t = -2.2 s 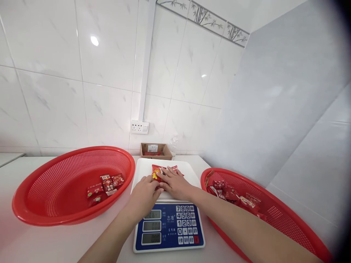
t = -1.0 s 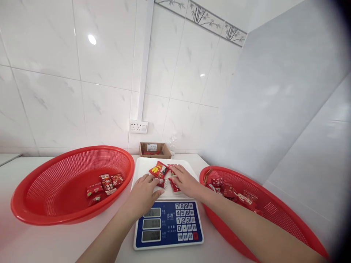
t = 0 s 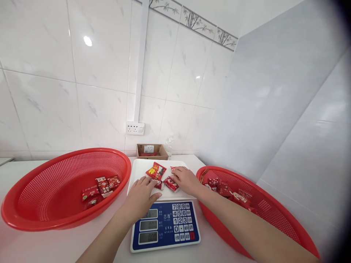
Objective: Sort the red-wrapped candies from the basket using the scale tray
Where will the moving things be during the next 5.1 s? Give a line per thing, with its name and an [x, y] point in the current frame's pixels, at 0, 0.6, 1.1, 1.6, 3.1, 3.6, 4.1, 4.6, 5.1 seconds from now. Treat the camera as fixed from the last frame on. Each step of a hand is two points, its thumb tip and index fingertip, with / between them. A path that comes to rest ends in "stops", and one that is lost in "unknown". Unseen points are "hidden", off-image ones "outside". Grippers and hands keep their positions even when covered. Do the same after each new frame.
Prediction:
left hand: [160, 192]/[160, 184] [159, 192]/[161, 183] [159, 181]/[159, 177] [162, 182]/[160, 177] [161, 183]/[159, 178] [162, 186]/[161, 180] [163, 190]/[165, 184] [162, 196]/[164, 183] [165, 197]/[164, 185]
right hand: [171, 175]/[170, 174] [171, 183]/[167, 177] [220, 200]/[215, 187] [217, 212]/[216, 205] [288, 168]/[279, 169] [282, 176]/[282, 160] unknown

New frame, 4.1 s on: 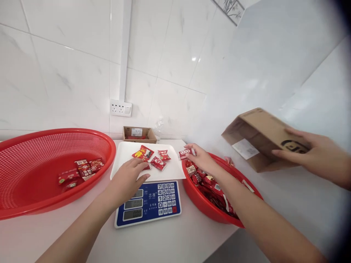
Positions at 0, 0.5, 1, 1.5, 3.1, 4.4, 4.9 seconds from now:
small dark red candy packet: hidden [155, 154] [156, 157] [155, 158] hidden [172, 152] [172, 152]
left hand: [149, 173]/[151, 167] [147, 178]/[149, 166] [150, 179]/[150, 168] [154, 178]/[150, 169] [163, 167]/[159, 159] [147, 160]/[145, 147] [141, 170]/[142, 169]

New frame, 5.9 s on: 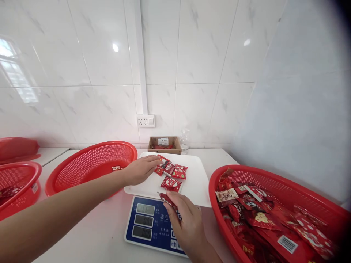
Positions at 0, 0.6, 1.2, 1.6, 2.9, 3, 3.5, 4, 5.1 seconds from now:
dark red candy packet with dotted ends: [170, 204] [175, 198] [162, 191] [149, 181] [158, 179] stops
bright red candy packet with white lettering: [179, 172] [179, 172] [179, 172] [179, 172] [179, 172] [179, 172] [195, 166] [187, 216] [172, 223]
small dark red candy packet: [169, 168] [169, 168] [169, 168] [169, 168] [177, 169] [177, 167] [178, 168] [180, 170] [180, 170]
left hand: [158, 166]/[164, 164] [163, 173]/[161, 170] [169, 184]/[163, 183] [154, 176]/[146, 177] [179, 168]/[179, 164] [180, 166]/[178, 161] [195, 164]/[191, 160] [180, 209]/[182, 215] [180, 176]/[178, 164]
right hand: [169, 202]/[166, 193] [175, 199]/[170, 187] [177, 199]/[170, 183] [169, 196]/[169, 185] [172, 195]/[169, 187] [170, 197]/[165, 190] [172, 199]/[167, 190] [166, 213]/[175, 184] [161, 219]/[157, 209]

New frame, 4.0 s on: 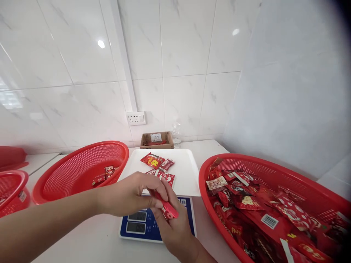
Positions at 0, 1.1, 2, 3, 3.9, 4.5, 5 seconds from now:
bright red candy packet with white lettering: [167, 207] [157, 216] [157, 216] [165, 206] [160, 210] [158, 214] [160, 219]
red plastic colander basket: [82, 173] [82, 173] [82, 173] [83, 174] [58, 219] [44, 218] [44, 218]
left hand: [165, 201]/[167, 207] [170, 170]/[169, 159] [170, 172]/[171, 159] [110, 178]/[112, 168] [41, 194]/[32, 186] [118, 186]/[124, 169] [150, 212]/[153, 221]
right hand: [154, 207]/[161, 178] [149, 214]/[145, 203] [148, 214]/[144, 204] [158, 202]/[155, 193] [154, 206]/[151, 198] [151, 213]/[147, 203] [147, 223]/[146, 207]

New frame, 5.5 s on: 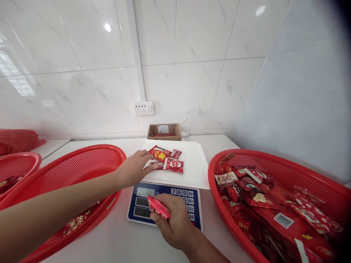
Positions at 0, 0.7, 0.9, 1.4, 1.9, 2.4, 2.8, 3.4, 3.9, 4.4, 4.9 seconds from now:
large red snack packet with yellow print: [160, 153] [160, 153] [160, 153] [160, 153] [160, 153] [160, 153] [161, 155] [164, 148] [160, 149] [163, 145] [168, 149]
dark red candy packet with dotted ends: [157, 166] [154, 169] [155, 177] [157, 191] [153, 195] [154, 166] [159, 169] hidden hidden hidden hidden
red candy packet with round white logo: [174, 165] [174, 165] [174, 165] [174, 165] [174, 165] [174, 165] [174, 165] [180, 162] [177, 167] [170, 163] [162, 167]
bright red candy packet with white lettering: [159, 207] [169, 204] [178, 219] [174, 227] [163, 229] [162, 215] [160, 216] [160, 216] [159, 219] stops
left hand: [158, 165]/[156, 162] [155, 172]/[147, 167] [153, 179]/[147, 173] [154, 190]/[152, 185] [154, 200]/[149, 204] [155, 161]/[152, 168] [166, 165]/[162, 146] [184, 165]/[182, 152] [186, 159]/[179, 149] [179, 160]/[179, 152] [176, 152]/[170, 143]
right hand: [152, 214]/[149, 208] [158, 205]/[157, 197] [161, 211]/[162, 198] [158, 220]/[156, 206] [148, 227]/[146, 214] [151, 212]/[149, 203] [149, 215]/[148, 203] [149, 215]/[147, 204] [148, 216]/[146, 207] stops

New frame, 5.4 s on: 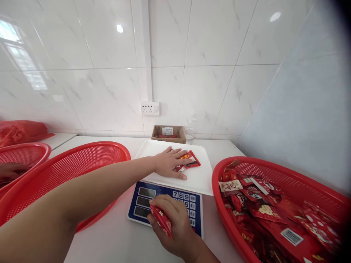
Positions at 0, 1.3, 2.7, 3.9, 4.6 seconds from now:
large red snack packet with yellow print: [188, 159] [189, 169] [185, 171] [179, 174] [179, 174]
red plastic colander basket: [65, 189] [65, 189] [65, 189] hidden outside
left hand: [189, 179]/[194, 159] [196, 167]/[189, 149] [190, 166]/[186, 156] unknown

